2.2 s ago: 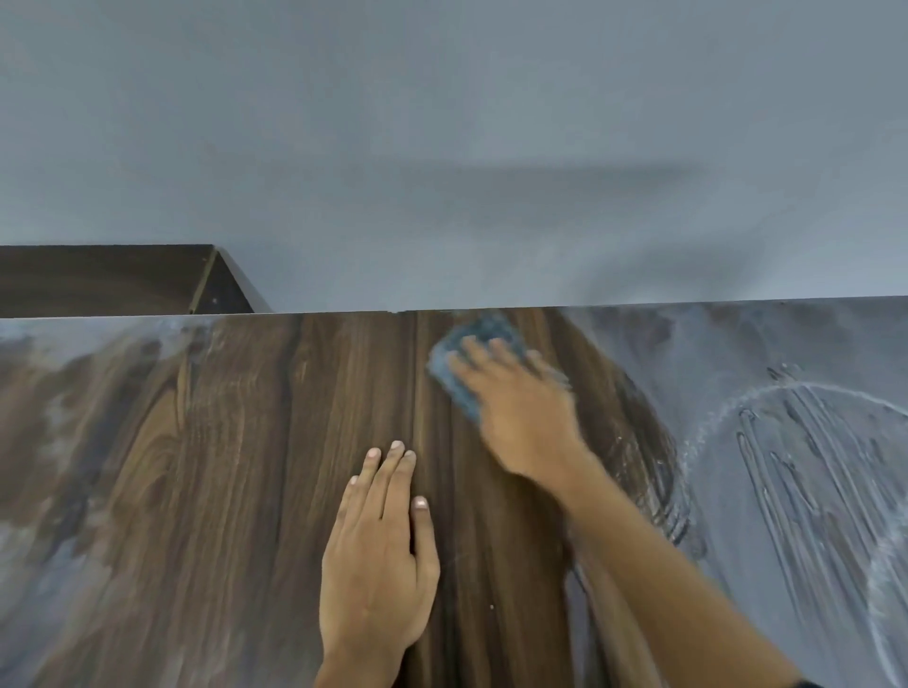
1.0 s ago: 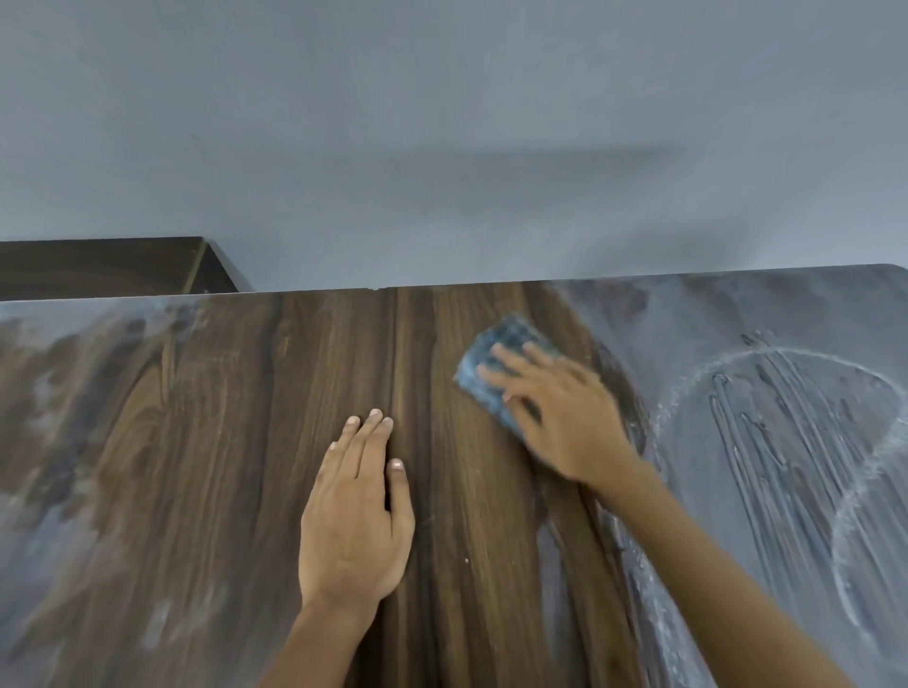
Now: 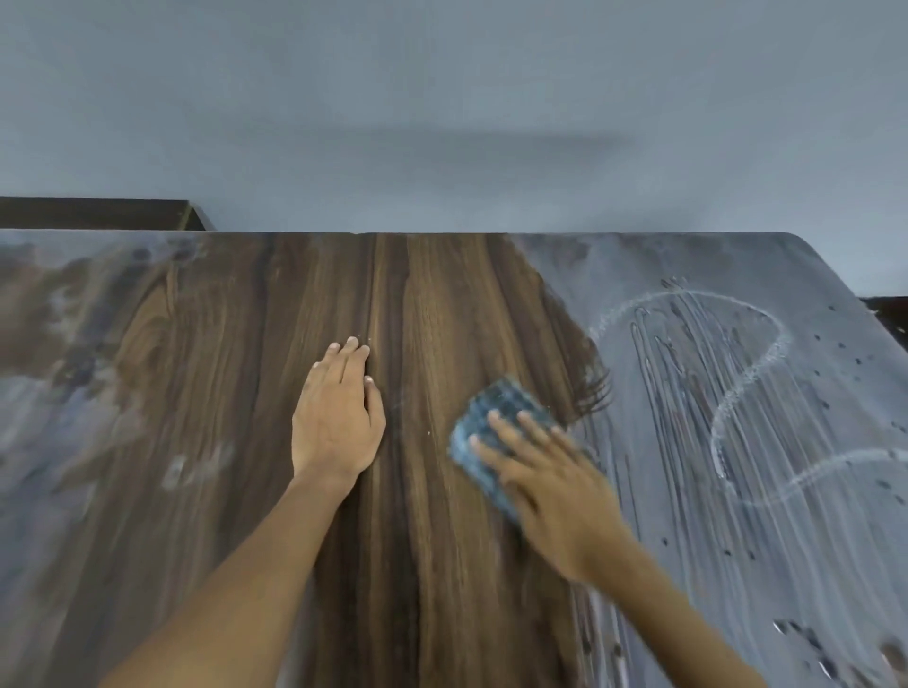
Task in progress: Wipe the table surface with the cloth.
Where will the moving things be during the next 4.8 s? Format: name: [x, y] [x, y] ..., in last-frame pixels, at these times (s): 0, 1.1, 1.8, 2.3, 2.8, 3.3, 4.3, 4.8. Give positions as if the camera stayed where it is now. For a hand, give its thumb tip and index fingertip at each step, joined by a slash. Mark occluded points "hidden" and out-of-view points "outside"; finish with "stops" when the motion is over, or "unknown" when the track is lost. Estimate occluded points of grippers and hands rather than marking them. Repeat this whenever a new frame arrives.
blue checked cloth: [508, 443] [405, 506] outside [486, 632] [545, 488] [505, 624] [542, 607] outside
left hand: [363, 376]/[359, 346] [348, 574]/[305, 511] [348, 599]/[316, 537] [334, 626]/[313, 557] [340, 629]/[315, 556] [335, 644]/[317, 558] [330, 654]/[316, 582] outside/[308, 615]
right hand: [499, 471]/[477, 434] [381, 568]/[341, 512] outside [462, 670]/[417, 612] [523, 483]/[498, 434] [510, 655]/[450, 638] [504, 646]/[479, 609] outside

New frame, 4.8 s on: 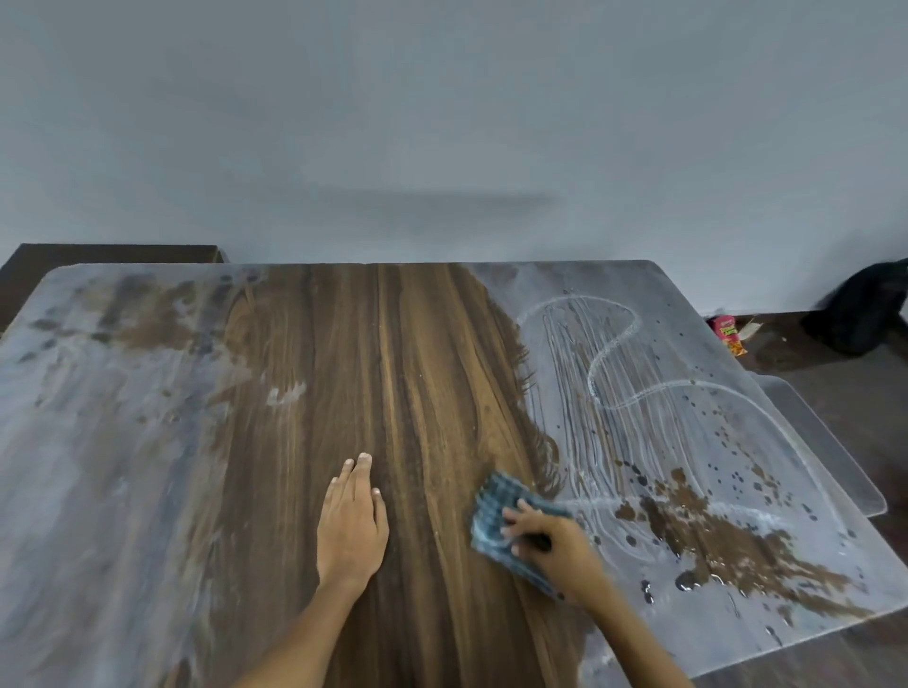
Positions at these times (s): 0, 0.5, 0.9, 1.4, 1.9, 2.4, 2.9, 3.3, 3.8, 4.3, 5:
blue checked cloth: [521, 529] [498, 596] [502, 500] [525, 596] [498, 556] [545, 561] [557, 660] [547, 598] [649, 612] [592, 657] [550, 414]
left hand: [371, 490]/[361, 459] [369, 494]/[359, 463] [366, 515]/[352, 483] [367, 543]/[351, 509] [367, 581]/[347, 545] [374, 624]/[350, 586] [379, 653]/[352, 617] [385, 668]/[353, 631] [408, 677]/[373, 634] [471, 577]/[451, 531] [485, 452]/[458, 419]
right hand: [508, 548]/[496, 537] [492, 615]/[471, 599] [486, 519]/[475, 506] [524, 624]/[508, 620] [484, 586]/[471, 568] [532, 583]/[528, 576] outside/[538, 684] [525, 630]/[514, 607] [636, 635]/[630, 622] outside/[583, 683] [533, 421]/[529, 396]

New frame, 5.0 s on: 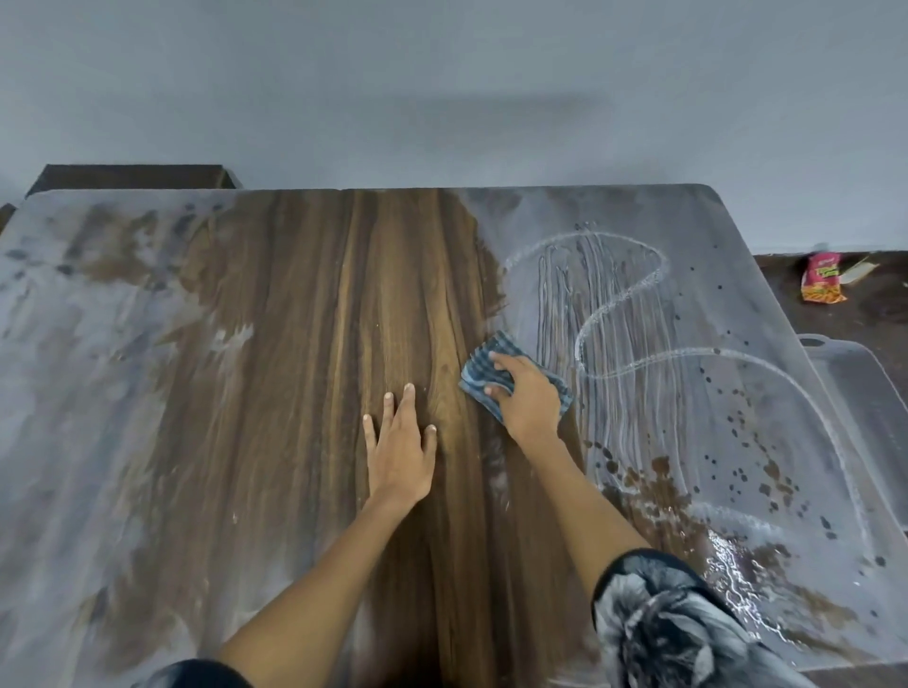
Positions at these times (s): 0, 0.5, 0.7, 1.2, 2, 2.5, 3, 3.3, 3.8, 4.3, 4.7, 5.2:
blue checked cloth: [514, 380] [520, 436] [513, 375] [514, 448] [506, 320] [497, 239] [517, 223] [482, 249] [452, 208] [467, 204] [517, 213] [515, 275]
left hand: [425, 418]/[401, 380] [412, 422]/[400, 385] [412, 424]/[400, 387] [439, 405]/[429, 373] [443, 286]/[436, 262] [452, 286]/[438, 263] [453, 286]/[436, 264] [451, 285]/[430, 265] [451, 285]/[432, 269] [450, 286]/[431, 268] [448, 283]/[429, 264] [442, 281]/[421, 257]
right hand: [492, 387]/[493, 357] [499, 455]/[492, 440] [490, 375]/[491, 358] [500, 468]/[492, 450] [492, 340]/[483, 322] [478, 243]/[473, 235] [506, 214]/[504, 213] [470, 263]/[460, 250] [437, 211]/[433, 188] [450, 204]/[450, 180] [501, 205]/[505, 184] [510, 278]/[494, 256]

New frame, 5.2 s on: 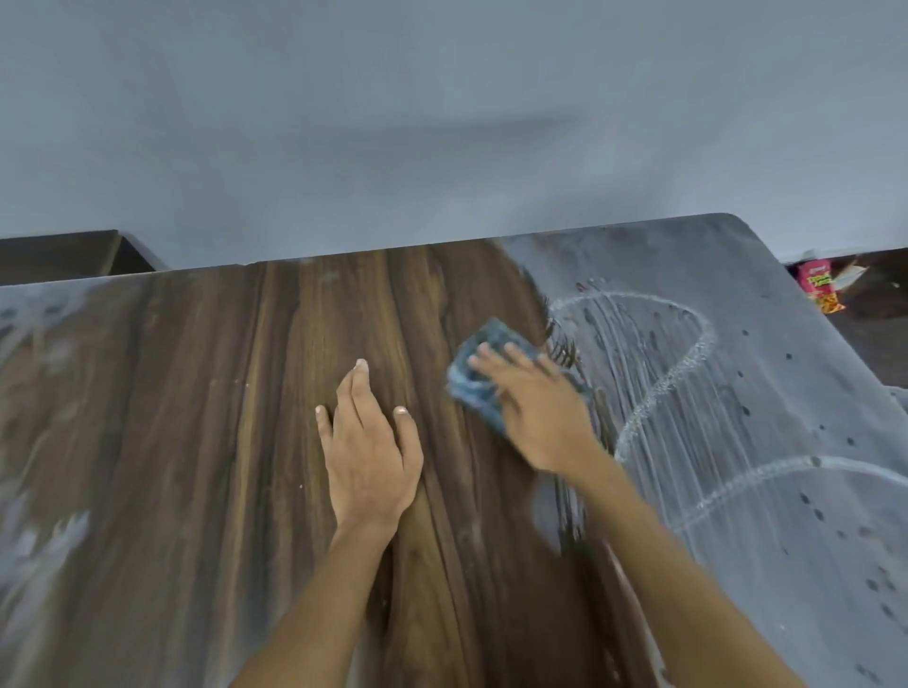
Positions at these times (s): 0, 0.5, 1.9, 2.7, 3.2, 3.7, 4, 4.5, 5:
blue checked cloth: [508, 377] [516, 508] [598, 579] [536, 669] outside outside outside outside outside
left hand: [397, 407]/[363, 368] [381, 460]/[366, 410] [367, 654]/[352, 584] outside/[365, 648] outside outside outside outside outside
right hand: [502, 385]/[474, 350] [501, 534]/[466, 475] [559, 600]/[547, 514] outside/[478, 623] outside/[572, 681] outside outside outside outside

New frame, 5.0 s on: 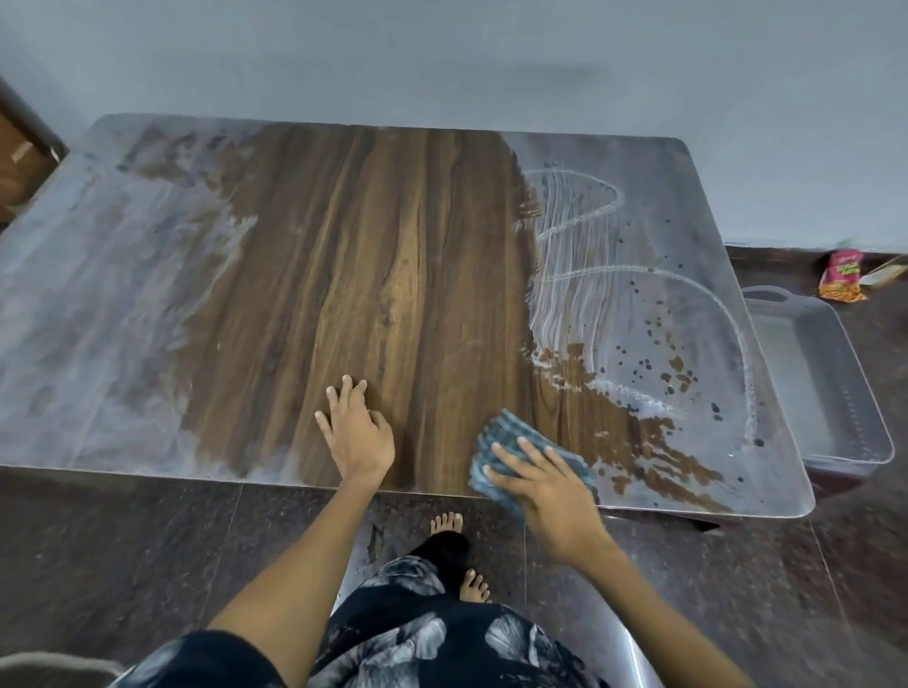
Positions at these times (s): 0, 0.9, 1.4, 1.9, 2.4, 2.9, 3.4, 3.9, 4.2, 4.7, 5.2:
blue checked cloth: [526, 467] [508, 409] [517, 343] [520, 291] [517, 204] [514, 163] [533, 151] [542, 152] [502, 162] [522, 151] [527, 155]
left hand: [363, 411]/[358, 381] [419, 331]/[417, 304] [420, 325]/[419, 300] [441, 275]/[432, 253] [469, 206]/[456, 187] [478, 180]/[465, 164] [469, 176]/[465, 167] [472, 171]/[467, 157] [463, 174]/[457, 153] stops
right hand: [516, 489]/[486, 462] [501, 431]/[469, 413] [502, 356]/[479, 344] [509, 296]/[487, 285] [507, 205]/[490, 195] [503, 162]/[490, 151] [517, 151]/[515, 132] [527, 151]/[525, 129] [494, 176]/[474, 156] [512, 148]/[506, 124] [529, 163]/[511, 153]

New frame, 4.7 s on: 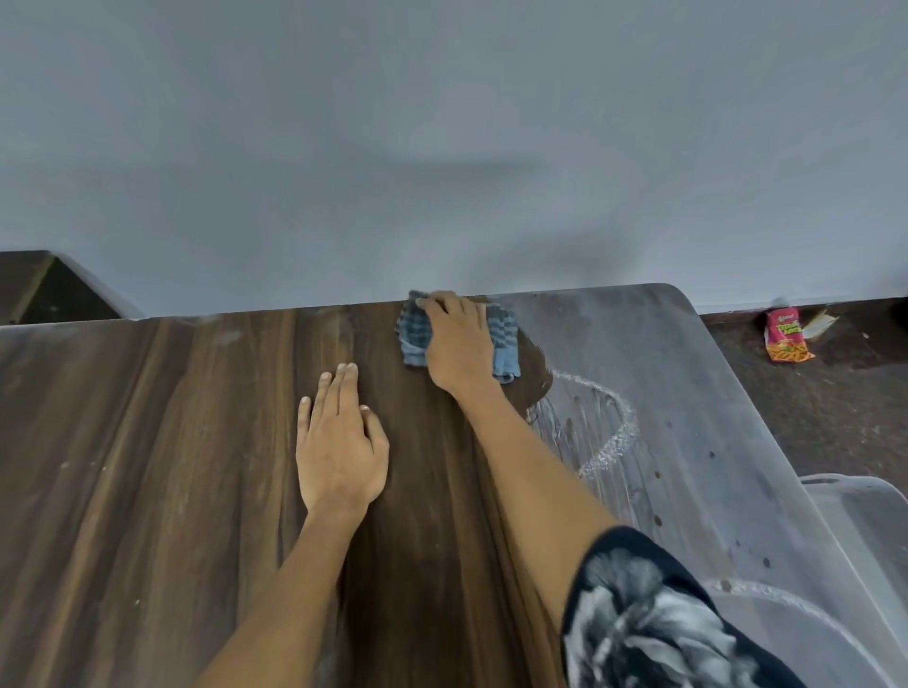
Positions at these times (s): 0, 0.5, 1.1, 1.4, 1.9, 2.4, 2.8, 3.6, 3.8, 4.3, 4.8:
blue checked cloth: [457, 338] [468, 352] [507, 357] [447, 427] [475, 451] [532, 512] outside outside outside outside outside
left hand: [360, 406]/[347, 366] [364, 405]/[349, 363] [362, 402]/[350, 364] [353, 413]/[352, 381] [351, 504]/[352, 465] [343, 606]/[344, 553] outside/[331, 655] outside outside outside outside
right hand: [439, 336]/[424, 296] [472, 366]/[440, 348] [491, 370]/[473, 332] [431, 464]/[404, 420] [440, 470]/[438, 421] [494, 514]/[496, 458] outside/[569, 664] outside/[571, 674] outside outside outside

